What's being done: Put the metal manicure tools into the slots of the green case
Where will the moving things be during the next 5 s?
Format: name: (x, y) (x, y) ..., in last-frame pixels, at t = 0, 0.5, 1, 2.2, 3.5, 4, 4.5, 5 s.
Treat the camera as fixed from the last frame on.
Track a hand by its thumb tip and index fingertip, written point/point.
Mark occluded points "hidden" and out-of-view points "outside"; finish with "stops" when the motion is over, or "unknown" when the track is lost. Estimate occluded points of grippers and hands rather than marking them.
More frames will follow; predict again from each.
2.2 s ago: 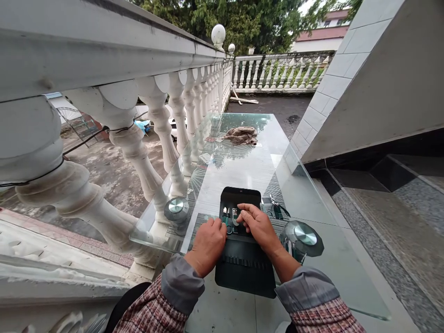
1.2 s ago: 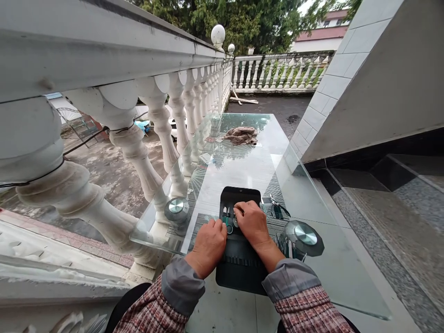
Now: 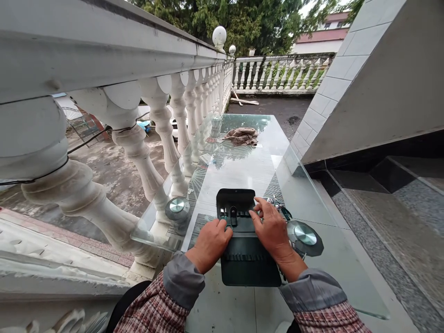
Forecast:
small green manicure scissors: (223, 214) (223, 214) (223, 224) (229, 231) (221, 213) (220, 214) (221, 211) (237, 209)
left hand: (224, 235)/(225, 237) (223, 234)/(223, 239) (214, 232)/(216, 236) (227, 247)/(226, 224) (218, 228)/(218, 228) (217, 228)/(217, 226) (221, 212)/(216, 211) (220, 211)/(218, 211)
right hand: (253, 211)/(251, 201) (238, 227)/(233, 221) (238, 228)/(234, 224) (239, 244)/(235, 247) (240, 230)/(235, 228) stops

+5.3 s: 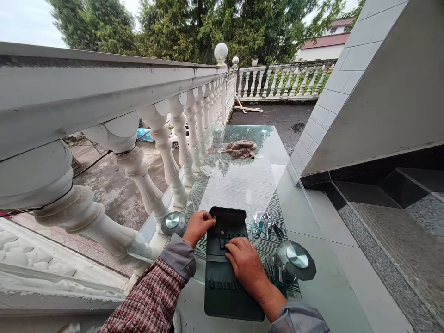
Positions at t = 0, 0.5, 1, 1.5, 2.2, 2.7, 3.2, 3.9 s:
dark green manicure case: (230, 261) (227, 263) (229, 263) (225, 252) (224, 249) (227, 244) stops
small green manicure scissors: (236, 229) (253, 228) (255, 224) stops
left hand: (214, 220)/(211, 223) (254, 227)/(257, 222) (248, 218)/(256, 211) (221, 244)/(225, 232) (249, 298)/(252, 282) (246, 290)/(254, 279) (249, 302)/(258, 291) (249, 312)/(259, 300)
right hand: (229, 251)/(226, 250) (230, 250)/(225, 241) (229, 251)/(226, 246) (262, 236)/(256, 228) (295, 276)/(299, 285) (283, 278)/(288, 285) (279, 273)/(276, 274) (268, 252)/(270, 259)

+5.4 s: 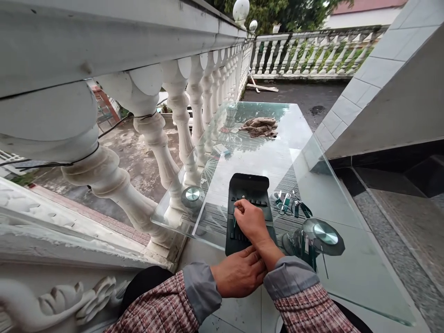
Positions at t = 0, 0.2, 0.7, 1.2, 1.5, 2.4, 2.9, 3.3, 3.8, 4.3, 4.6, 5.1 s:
silver nail file with green handle: hidden hidden hidden hidden hidden hidden hidden (305, 247) (294, 236) (246, 217) (239, 218) (237, 222)
left hand: (266, 279)/(273, 270) (267, 278)/(275, 269) (268, 277)/(280, 265) (267, 277)/(278, 267) (268, 277)/(279, 266) (268, 278)/(279, 263) (271, 278)/(281, 264) (271, 281)/(282, 266) (268, 284)/(281, 271) (268, 283)/(282, 270) (267, 282)/(278, 270) (267, 282)/(278, 271)
right hand: (239, 209)/(233, 206) (238, 211)/(233, 214) (231, 213)/(231, 220) (229, 212)/(234, 225) (228, 214)/(234, 227) (317, 238)/(316, 241) (316, 242)/(323, 253) (309, 240)/(318, 253) (294, 227)/(294, 223) (245, 214)/(245, 206) (238, 215)/(237, 208) (238, 212)/(234, 207)

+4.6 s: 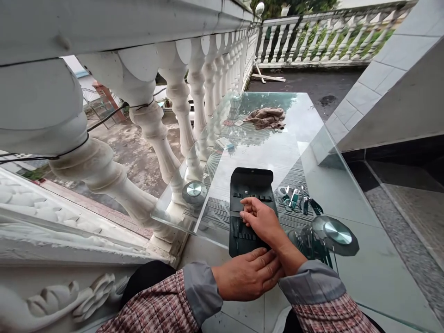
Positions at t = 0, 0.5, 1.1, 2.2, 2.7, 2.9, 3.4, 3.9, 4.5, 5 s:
silver nail file with green handle: (243, 215) (241, 219) (241, 227) stops
green-handled cuticle pusher: hidden hidden hidden hidden hidden hidden (324, 252) (293, 239) (258, 214) (256, 223)
right hand: (242, 212)/(240, 204) (241, 209)/(237, 203) (240, 214)/(237, 217) (326, 221)/(324, 219) (333, 250)/(335, 257) (326, 250)/(329, 256) (329, 250)/(329, 260) (292, 233)/(288, 224) (258, 220)/(255, 199) (256, 221)/(250, 206)

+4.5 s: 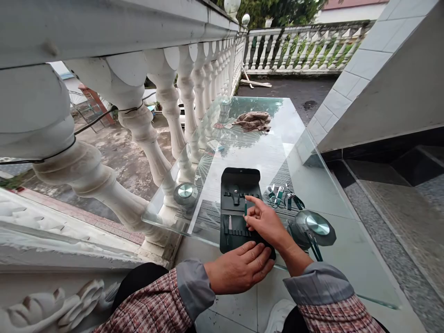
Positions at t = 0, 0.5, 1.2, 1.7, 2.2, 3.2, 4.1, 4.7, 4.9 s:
green-handled cuticle pusher: (246, 212) (244, 220) (244, 228) (243, 231) (243, 227) (243, 226) (244, 221) (243, 227) (243, 229)
right hand: (245, 217)/(243, 198) (244, 218)/(239, 205) (246, 219)/(241, 217) (245, 219)/(242, 219) (244, 221)/(242, 218) (246, 218)/(242, 218) (247, 207)/(247, 211) (245, 210)/(245, 216) (252, 207)/(250, 211)

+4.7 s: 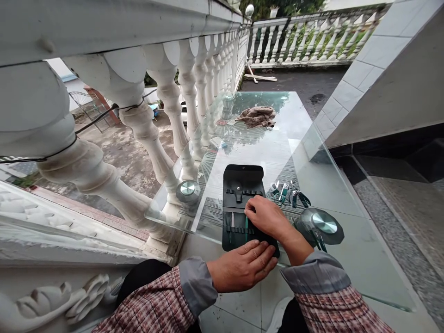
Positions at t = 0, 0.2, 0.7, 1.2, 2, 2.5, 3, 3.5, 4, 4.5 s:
green-handled metal manicure tool: hidden hidden hidden hidden hidden (295, 234) (268, 208) (251, 209) (251, 216) (249, 226)
right hand: (248, 207)/(248, 214) (256, 204)/(253, 208) (251, 216)/(241, 214) (309, 206)/(305, 200) (302, 226)/(306, 233) (302, 226)/(302, 234) (270, 211)/(265, 201) (250, 207)/(249, 198) (251, 207)/(247, 206) (251, 214)/(248, 217)

